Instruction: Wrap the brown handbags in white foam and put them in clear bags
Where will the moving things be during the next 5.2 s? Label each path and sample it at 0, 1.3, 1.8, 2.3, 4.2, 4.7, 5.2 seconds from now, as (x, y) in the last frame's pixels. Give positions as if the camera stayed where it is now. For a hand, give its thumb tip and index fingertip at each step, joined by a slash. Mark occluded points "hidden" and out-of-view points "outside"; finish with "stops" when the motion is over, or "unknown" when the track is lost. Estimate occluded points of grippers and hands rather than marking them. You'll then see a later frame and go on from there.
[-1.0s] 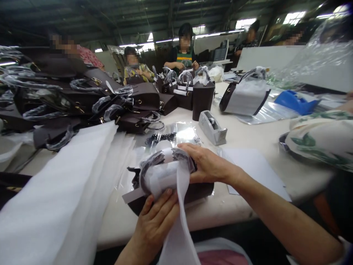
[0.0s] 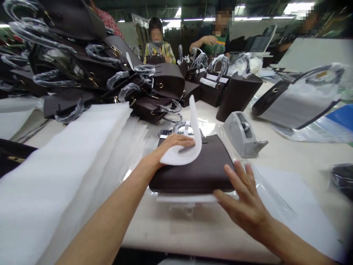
dark brown handbag: (192, 163) (189, 159) (192, 155) (190, 155) hidden hidden (202, 146)
white foam sheet: (183, 147) (186, 105) (187, 103) (199, 130) hidden hidden (206, 142)
left hand: (193, 154)/(193, 146) (204, 202)/(212, 200) (197, 172)/(201, 172) (195, 170)/(202, 160) unknown
right hand: (222, 200)/(215, 201) (214, 177)/(207, 172) (215, 91)/(219, 79) (223, 139)/(206, 138) unknown

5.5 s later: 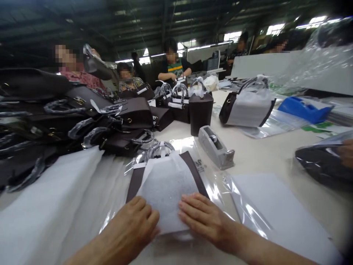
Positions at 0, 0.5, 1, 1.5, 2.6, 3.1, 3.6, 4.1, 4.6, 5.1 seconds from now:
dark brown handbag: (165, 188) (165, 194) (167, 196) (171, 194) (168, 194) (161, 196) (159, 196) (157, 197) (159, 193) (161, 194)
white foam sheet: (167, 190) (170, 189) (171, 190) (176, 190) (174, 188) (168, 189) (167, 189) (166, 190) (169, 187) (170, 188)
piece of clear tape: hidden hidden hidden hidden hidden hidden hidden (234, 158) (235, 157) (194, 212)
left hand: (161, 222)/(155, 220) (180, 214)/(192, 192) (185, 212)/(193, 192) (192, 216)/(201, 197) (186, 219)/(199, 213) (186, 222)/(199, 213) unknown
right hand: (192, 225)/(181, 218) (206, 210)/(208, 194) (203, 205)/(203, 207) (203, 197)/(202, 200) (200, 192)/(200, 191) (239, 155)/(234, 152) (221, 142)/(222, 145) (235, 158)/(240, 161) (234, 160)/(237, 165) (195, 210)/(196, 216)

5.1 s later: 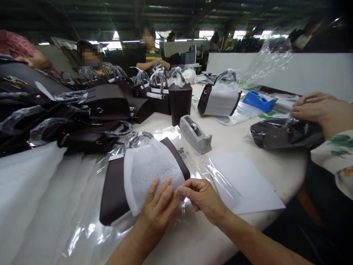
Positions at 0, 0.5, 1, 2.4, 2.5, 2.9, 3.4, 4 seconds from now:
dark brown handbag: (145, 181) (144, 181) (146, 180) (147, 176) (147, 176) (148, 175) (141, 178) (133, 186)
white foam sheet: (153, 174) (151, 175) (153, 174) (152, 171) (152, 171) (145, 171) (146, 172) (134, 183)
left hand: (171, 202)/(179, 196) (173, 202)/(180, 195) (175, 199)/(178, 198) (176, 195)/(185, 188) (176, 195)/(184, 187) (175, 202)/(182, 191) (112, 234)/(112, 232) (104, 218)/(107, 217)
right hand: (180, 189)/(181, 195) (178, 186)/(182, 195) (181, 196)/(182, 192) (180, 187)/(185, 193) (183, 186)/(188, 192) (149, 160)/(147, 166) (115, 229)/(113, 184) (128, 218)/(103, 208)

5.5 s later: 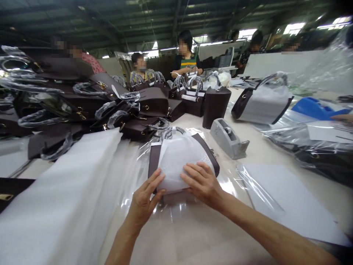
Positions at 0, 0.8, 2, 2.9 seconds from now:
right hand: (187, 187)/(182, 178) (195, 185)/(190, 187) (185, 183)/(185, 191) (196, 174)/(207, 154)

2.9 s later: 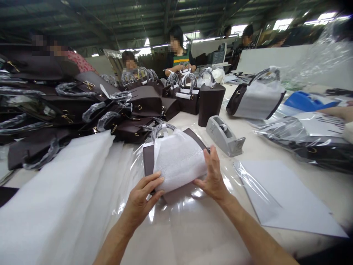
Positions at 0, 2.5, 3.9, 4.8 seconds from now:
piece of clear tape: hidden (243, 140) (165, 191) hidden
left hand: (160, 192)/(163, 180) (157, 188)/(157, 177) (157, 193)/(164, 185) (159, 193)/(165, 184)
right hand: (192, 176)/(203, 154) (248, 134)/(250, 138) (164, 194)/(167, 191) (168, 189)/(171, 199)

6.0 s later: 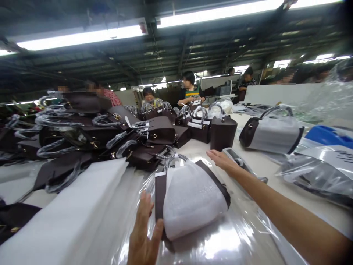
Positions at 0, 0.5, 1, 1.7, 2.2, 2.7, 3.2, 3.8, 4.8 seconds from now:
dark brown handbag: (190, 197) (195, 206) (199, 241) (190, 228) (191, 228) (194, 233) (197, 238) (195, 235) (193, 225)
white foam sheet: (192, 199) (195, 206) (191, 238) (190, 225) (193, 225) (195, 231) (194, 230) (186, 225) (190, 219)
left hand: (157, 217)/(148, 194) (159, 187)/(155, 172) (162, 207)/(149, 191) (171, 210)/(164, 201) (167, 222)/(167, 208) (169, 218)/(169, 217) (179, 225)/(169, 214) (213, 238)/(208, 215) (217, 241)/(209, 216)
right hand: (208, 152)/(207, 155) (208, 172)/(205, 163) (210, 176)/(203, 178) (174, 192)/(160, 163) (177, 197)/(160, 169) (177, 202)/(158, 176) (210, 183)/(198, 181) (225, 207)/(207, 200) (223, 213)/(221, 209)

